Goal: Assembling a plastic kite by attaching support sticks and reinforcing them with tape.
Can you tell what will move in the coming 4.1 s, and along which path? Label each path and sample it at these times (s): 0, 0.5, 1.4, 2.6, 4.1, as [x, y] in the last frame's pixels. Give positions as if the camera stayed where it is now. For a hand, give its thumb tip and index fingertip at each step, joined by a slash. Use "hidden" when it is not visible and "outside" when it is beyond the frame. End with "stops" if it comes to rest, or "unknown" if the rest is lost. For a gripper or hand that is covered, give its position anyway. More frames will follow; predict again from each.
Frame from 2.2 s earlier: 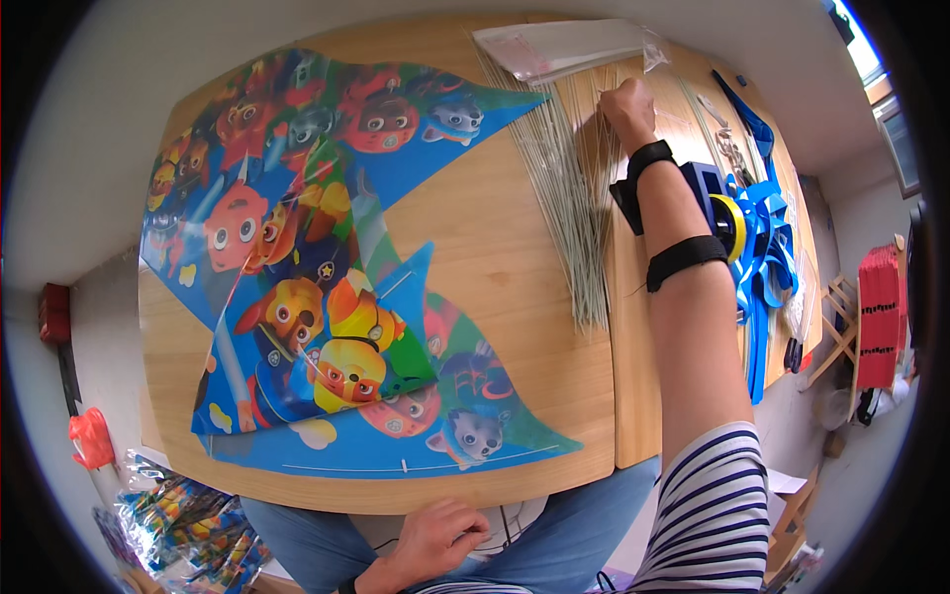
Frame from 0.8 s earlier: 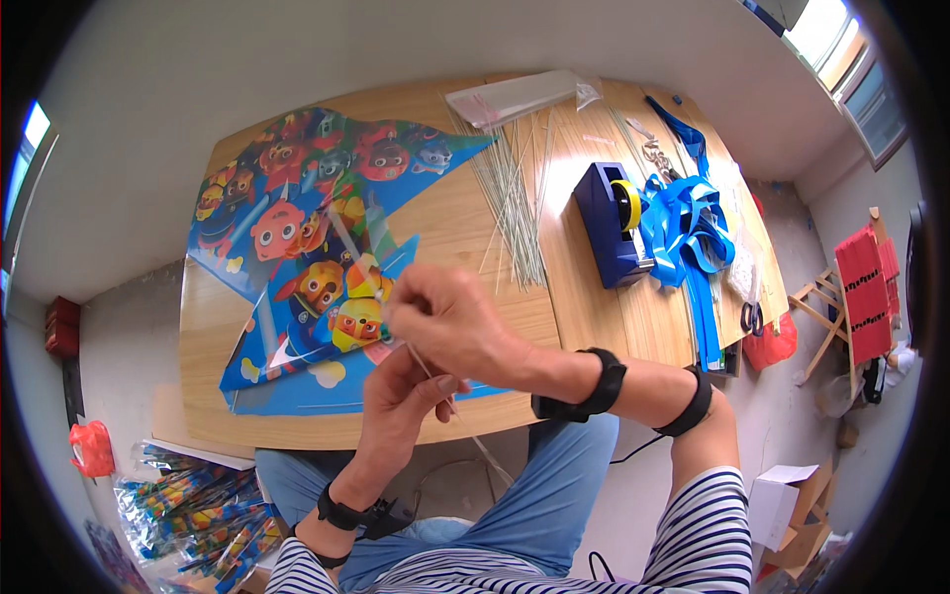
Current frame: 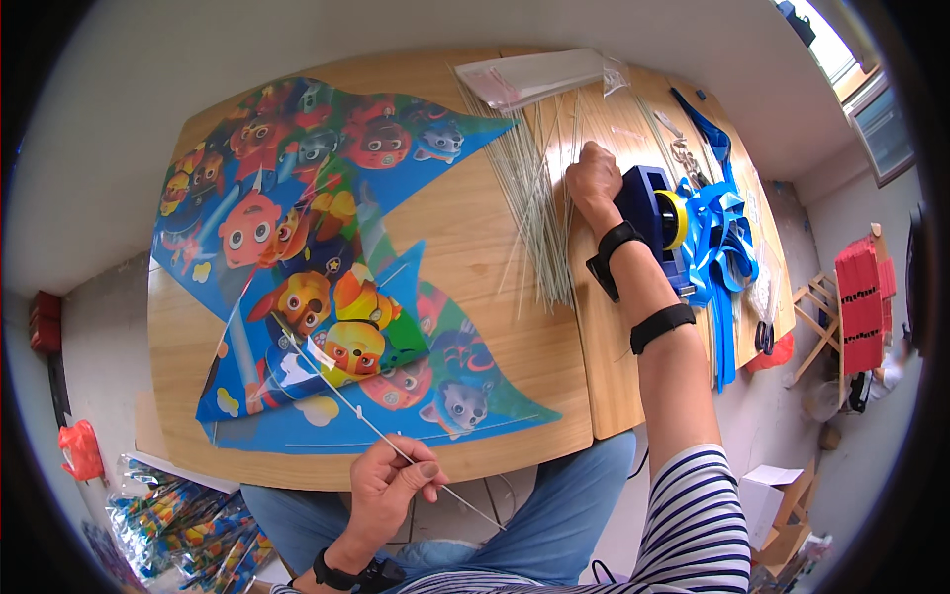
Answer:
thin white stick with connector: [389, 443] [392, 440] [386, 445] [534, 370] [633, 345]
thin white stick with connector: [573, 163] [577, 158] [585, 151] [535, 352] [630, 344]
left hand: [430, 463]/[427, 457] [434, 463]/[431, 456] [427, 466]/[425, 462] [461, 495]/[448, 466] [508, 267]/[523, 205]
right hand: [577, 166]/[579, 161] [576, 162]/[578, 159] [586, 147]/[591, 149] [615, 433]/[610, 424] [625, 90]/[630, 99]

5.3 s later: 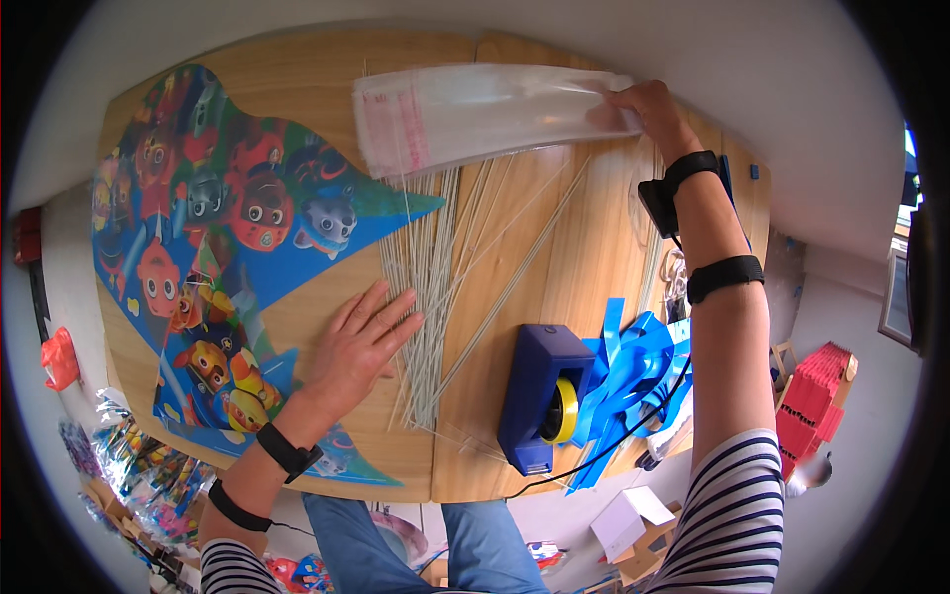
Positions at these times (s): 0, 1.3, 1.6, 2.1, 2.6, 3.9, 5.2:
bundle of thin white sticks: [423, 290] [423, 290] [423, 290] [423, 290] [423, 290] [423, 290] [406, 350]
stack of long clear plastic bags: [497, 113] [411, 90] [443, 81] [425, 84] [442, 84] [609, 95] hidden
left hand: [387, 373]/[418, 320] [391, 363]/[421, 314] [391, 368]/[421, 315] [390, 363]/[422, 319] [391, 369]/[421, 318] [387, 371]/[419, 317] [276, 541]/[285, 521]
right hand: [606, 96]/[614, 99] [583, 90]/[581, 63] [622, 73]/[645, 52] [496, 88]/[474, 41] [502, 92]/[492, 60] [640, 100]/[640, 90] [451, 276]/[460, 277]

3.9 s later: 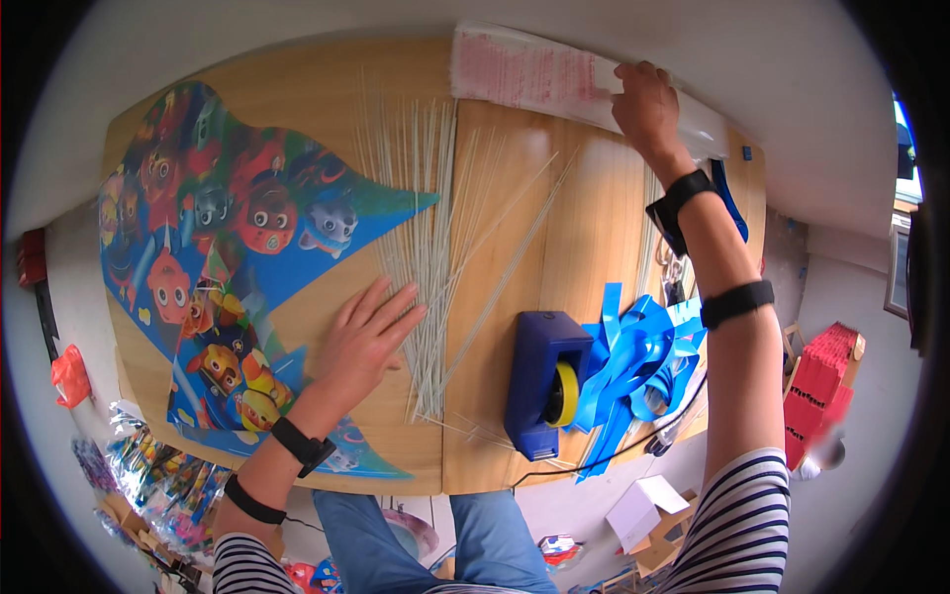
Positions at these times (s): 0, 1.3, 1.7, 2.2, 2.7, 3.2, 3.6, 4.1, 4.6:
bundle of thin white sticks: [423, 252] [403, 349] [392, 387] stops
stack of long clear plastic bags: [591, 86] hidden hidden hidden [609, 101] stops
left hand: [393, 364]/[421, 310] [291, 538]/[299, 517] [265, 537]/[267, 530] [255, 508]/[254, 502] [234, 493]/[230, 489] [299, 523]/[294, 513] [309, 513]/[307, 500] [323, 520]/[321, 506] [325, 525]/[325, 512]
right hand: [624, 89]/[624, 79] [451, 269]/[459, 271] [456, 260]/[468, 262] [455, 265]/[478, 251] [512, 446]/[516, 444] [477, 425]/[489, 426] [455, 278]/[468, 265] [474, 465]/[476, 444] [431, 492]/[433, 491]

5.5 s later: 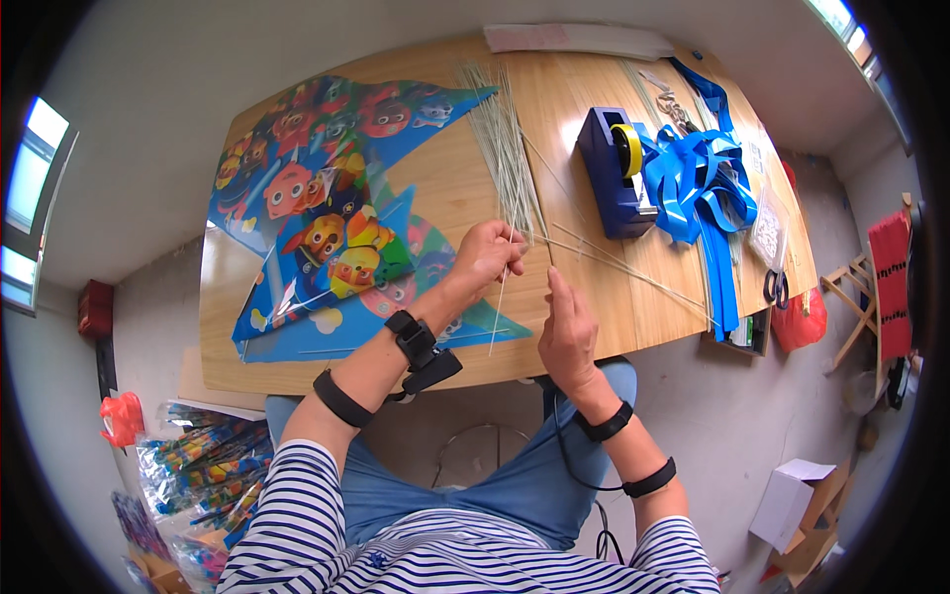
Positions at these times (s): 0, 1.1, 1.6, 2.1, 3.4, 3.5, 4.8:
bundle of thin white sticks: [505, 153] [496, 143] [480, 153] [474, 159] [475, 177] [476, 177] [374, 204]
plain thin white stick: [505, 272] [467, 233] hidden hidden hidden hidden hidden
left hand: [527, 245]/[524, 243] [483, 241]/[477, 239] [473, 200]/[483, 191] [482, 199]/[493, 189] [463, 184]/[471, 182] [463, 184]/[470, 183] [324, 128]/[345, 152]
right hand: [556, 311]/[552, 268] [486, 164]/[526, 166] [489, 181]/[504, 178] [486, 182]/[496, 181] [481, 191]/[492, 192] [482, 191]/[492, 194] [525, 227]/[489, 254]

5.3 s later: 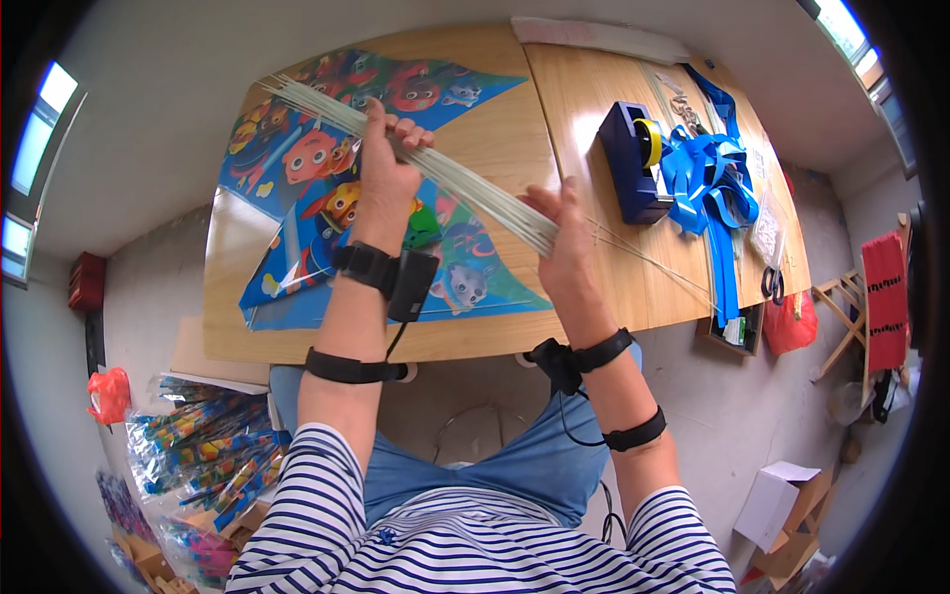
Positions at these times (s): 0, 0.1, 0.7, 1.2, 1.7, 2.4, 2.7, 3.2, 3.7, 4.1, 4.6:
bundle of thin white sticks: [419, 156] [410, 159] [340, 218] [340, 228] [372, 251] [349, 254] [331, 244] [578, 169] [628, 144] [623, 139] [622, 151]
blue tape dispenser with yellow tape: [634, 162] [634, 162] [634, 162] [634, 162] [636, 163] [549, 118] [523, 129] stops
left hand: [365, 96]/[384, 126] [358, 102]/[378, 131] [276, 143]/[287, 168] [279, 152]/[292, 178] [308, 159]/[323, 194] [293, 169]/[309, 199] [279, 161]/[295, 192] [572, 82]/[567, 125] [605, 152]/[601, 166] [568, 209]/[572, 213] [426, 309]/[433, 307]
right hand: [571, 180]/[526, 191] [549, 176]/[513, 197] [534, 107]/[540, 102] [539, 105]/[538, 101] [626, 144]/[666, 148] [535, 100]/[568, 100] [509, 108]/[535, 105] [639, 222]/[577, 253] [617, 217]/[619, 222] [623, 189]/[641, 189] [682, 294]/[688, 288]

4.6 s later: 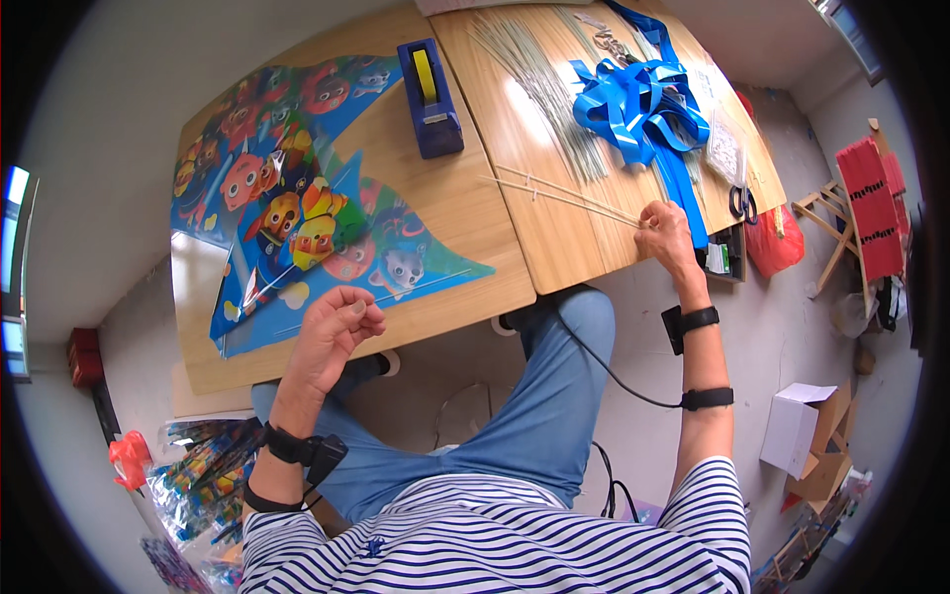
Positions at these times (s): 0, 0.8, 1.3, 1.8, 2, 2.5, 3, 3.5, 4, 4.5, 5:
blue tape dispenser with yellow tape: [429, 98] [429, 98] [429, 98] [430, 91] [446, 95] stops
left hand: [360, 301]/[369, 298] [332, 356]/[340, 351] [329, 375]/[332, 369] [315, 396]/[319, 391] [315, 392]/[317, 387] [307, 361]/[311, 355] [342, 339]/[345, 331] [355, 350]/[356, 345] [359, 358]/[359, 355] [328, 332]/[318, 320] [315, 345]/[304, 326]
right hand: [642, 231]/[647, 224] [543, 131]/[560, 128] [589, 111]/[618, 116] [430, 133]/[480, 118] [458, 132]/[502, 117] [449, 173]/[437, 196] [412, 268]/[403, 263] [531, 231]/[536, 237] [733, 147]/[728, 145] [643, 192]/[637, 197] [395, 226]/[403, 221]

